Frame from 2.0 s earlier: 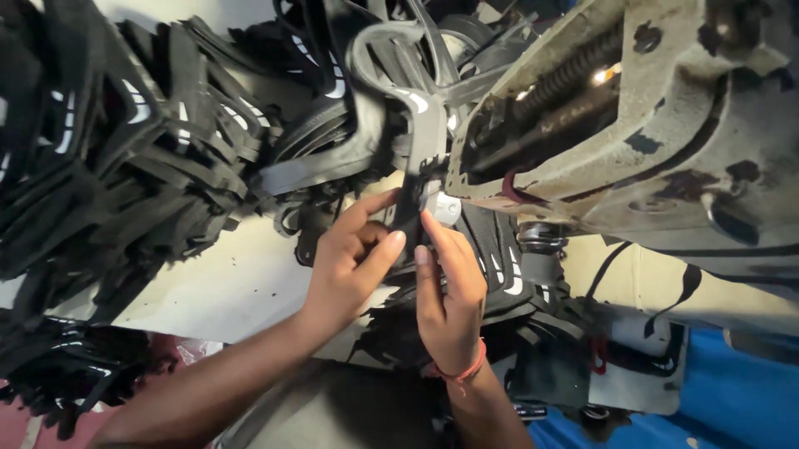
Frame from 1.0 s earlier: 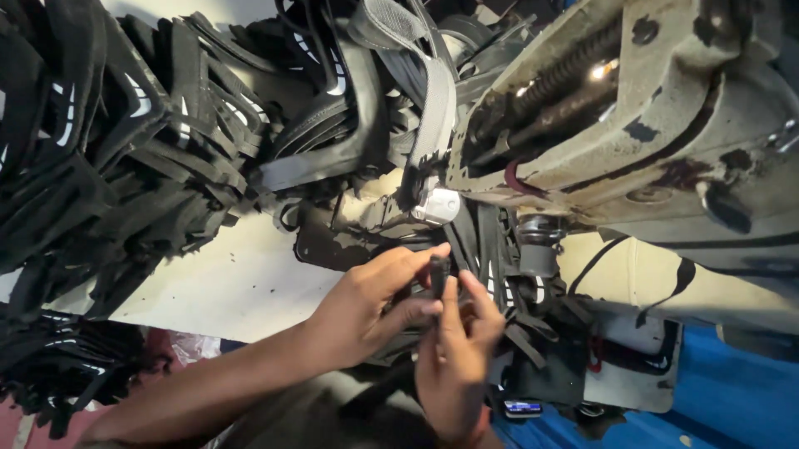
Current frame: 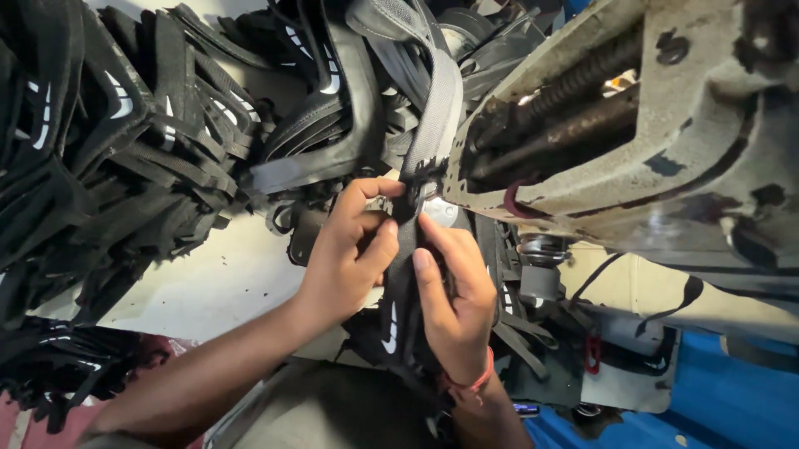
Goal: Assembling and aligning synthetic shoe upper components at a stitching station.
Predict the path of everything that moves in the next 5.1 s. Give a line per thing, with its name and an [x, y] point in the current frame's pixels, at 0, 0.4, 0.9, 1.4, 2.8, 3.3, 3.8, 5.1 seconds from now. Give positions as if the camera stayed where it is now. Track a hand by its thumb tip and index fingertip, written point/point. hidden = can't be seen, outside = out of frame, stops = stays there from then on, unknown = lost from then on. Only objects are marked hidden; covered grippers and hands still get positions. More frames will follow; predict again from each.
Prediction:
black V-shaped shoe upper piece: [395, 331] [387, 277] [400, 222] [395, 195] [389, 184] [400, 159] [420, 84] [461, 36]
black V-shaped shoe upper piece: hidden hidden hidden hidden [486, 297] [486, 297] [472, 276] [380, 299]
left hand: [396, 228]/[399, 194] [373, 257]/[370, 253] [385, 229]/[401, 178] [397, 227]/[394, 206] [400, 214]/[392, 185] [378, 304]/[374, 253] [398, 221]/[397, 177] [381, 260]/[369, 256]
right hand: [420, 257]/[424, 219] [407, 254]/[419, 206] [412, 254]/[418, 213] [431, 245]/[429, 204] [407, 267]/[427, 218] [409, 257]/[419, 211] [470, 254]/[476, 229] [409, 258]/[420, 210]

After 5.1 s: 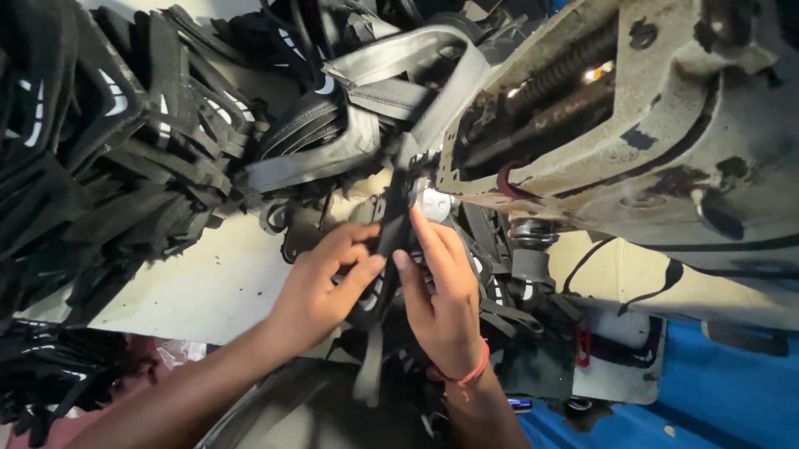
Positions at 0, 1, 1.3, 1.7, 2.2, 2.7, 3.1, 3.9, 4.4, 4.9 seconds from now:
black V-shaped shoe upper piece: [373, 297] [389, 190] [383, 188] [391, 171] [396, 194] [380, 180] [387, 159] [426, 65] [426, 39] [426, 39]
black V-shaped shoe upper piece: hidden hidden hidden [458, 285] [458, 285] hidden hidden [448, 272] [390, 310] [363, 320]
dark sewing machine handwheel: [747, 337] [747, 337] [747, 337] [747, 337] [710, 337] [736, 338] stops
left hand: [374, 259]/[362, 255] [378, 207]/[391, 192] [388, 216]/[381, 198] [383, 195]/[371, 175] [382, 213]/[385, 195] [393, 210]/[378, 194] [375, 251]/[374, 217] [386, 188]/[392, 151] [385, 252]/[378, 198] [383, 218]/[384, 183]
right hand: [402, 256]/[412, 208] [412, 260]/[413, 216] [421, 256]/[423, 199] [671, 337]/[704, 324] [637, 318]/[677, 314] [403, 269]/[424, 222] [397, 252]/[405, 206] [422, 261]/[435, 230] [410, 281]/[421, 241] [397, 249]/[406, 208]

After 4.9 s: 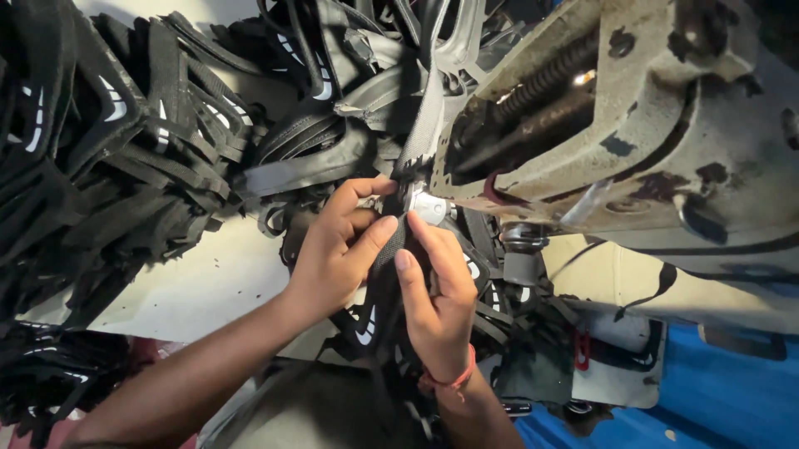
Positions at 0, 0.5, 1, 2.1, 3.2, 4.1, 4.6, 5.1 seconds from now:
black V-shaped shoe upper piece: [368, 327] [363, 350] [366, 329] [395, 210] [405, 178] [393, 182] [401, 137] [423, 103]
black V-shaped shoe upper piece: hidden hidden hidden hidden [452, 294] hidden hidden [463, 314]
dark sewing machine handwheel: [744, 339] [744, 339] [744, 339] [744, 339] [713, 348] [742, 349] stops
left hand: [388, 225]/[389, 189] [382, 251]/[388, 216] [387, 225]/[381, 190] [377, 215]/[393, 177] [398, 199]/[402, 182] [386, 222]/[381, 203] [379, 266]/[369, 265] [391, 209]/[388, 158]
right hand: [402, 255]/[411, 215] [398, 281]/[409, 240] [401, 259]/[410, 217] [401, 256]/[407, 219] [649, 330]/[682, 325] [407, 254]/[415, 213] [419, 267]/[419, 237] [451, 288]/[465, 263]

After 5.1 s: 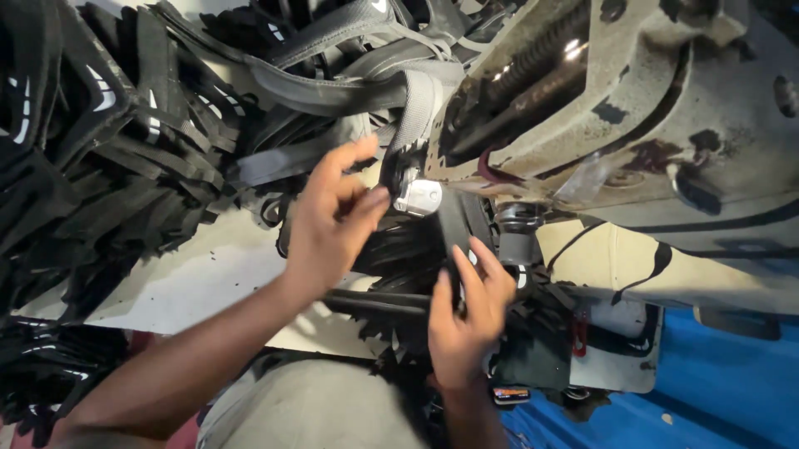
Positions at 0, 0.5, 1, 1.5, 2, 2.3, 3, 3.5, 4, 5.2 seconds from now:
black V-shaped shoe upper piece: [456, 299] [377, 315] [365, 277] [381, 221] [379, 180] [378, 177] [393, 159] [384, 172] [370, 173] [397, 28]
left hand: [382, 196]/[378, 146] [384, 222]/[373, 196] [371, 225]/[368, 198] [364, 234]/[373, 190] [377, 202]/[388, 185] [378, 192]/[374, 180] [393, 179]/[381, 172] [371, 191]/[372, 172] [376, 205]/[369, 193] [356, 186]/[375, 131]
right hand: [444, 275]/[458, 249] [402, 265]/[408, 227] [392, 240]/[403, 197] [389, 256]/[401, 205] [413, 239]/[406, 203] [423, 248]/[415, 210] [660, 304]/[697, 304] [682, 307]/[688, 296] [385, 248]/[403, 199] [429, 281]/[456, 248]

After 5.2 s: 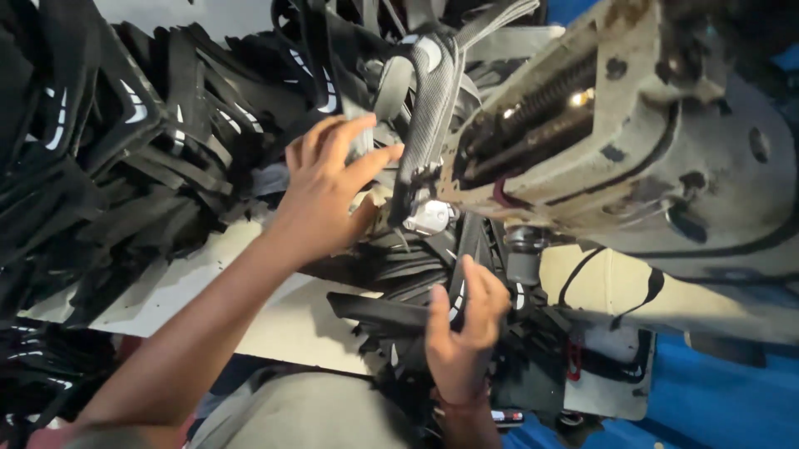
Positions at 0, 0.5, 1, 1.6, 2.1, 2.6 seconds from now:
black V-shaped shoe upper piece: [452, 312] [463, 323] [394, 315] [374, 324] [381, 278] [394, 208]
stack of black shoe upper pieces: [312, 137] [331, 104] [326, 114] stops
left hand: [368, 195]/[391, 144] [371, 121]/[403, 96] [394, 274]/[397, 250] [390, 229]/[389, 195] [367, 287]/[366, 233] [379, 215]/[395, 172]
right hand: [433, 289]/[462, 257] [460, 291]/[486, 262] [384, 315]/[407, 282] [405, 253]/[415, 216] [400, 253]/[410, 210] [400, 249]/[404, 211]

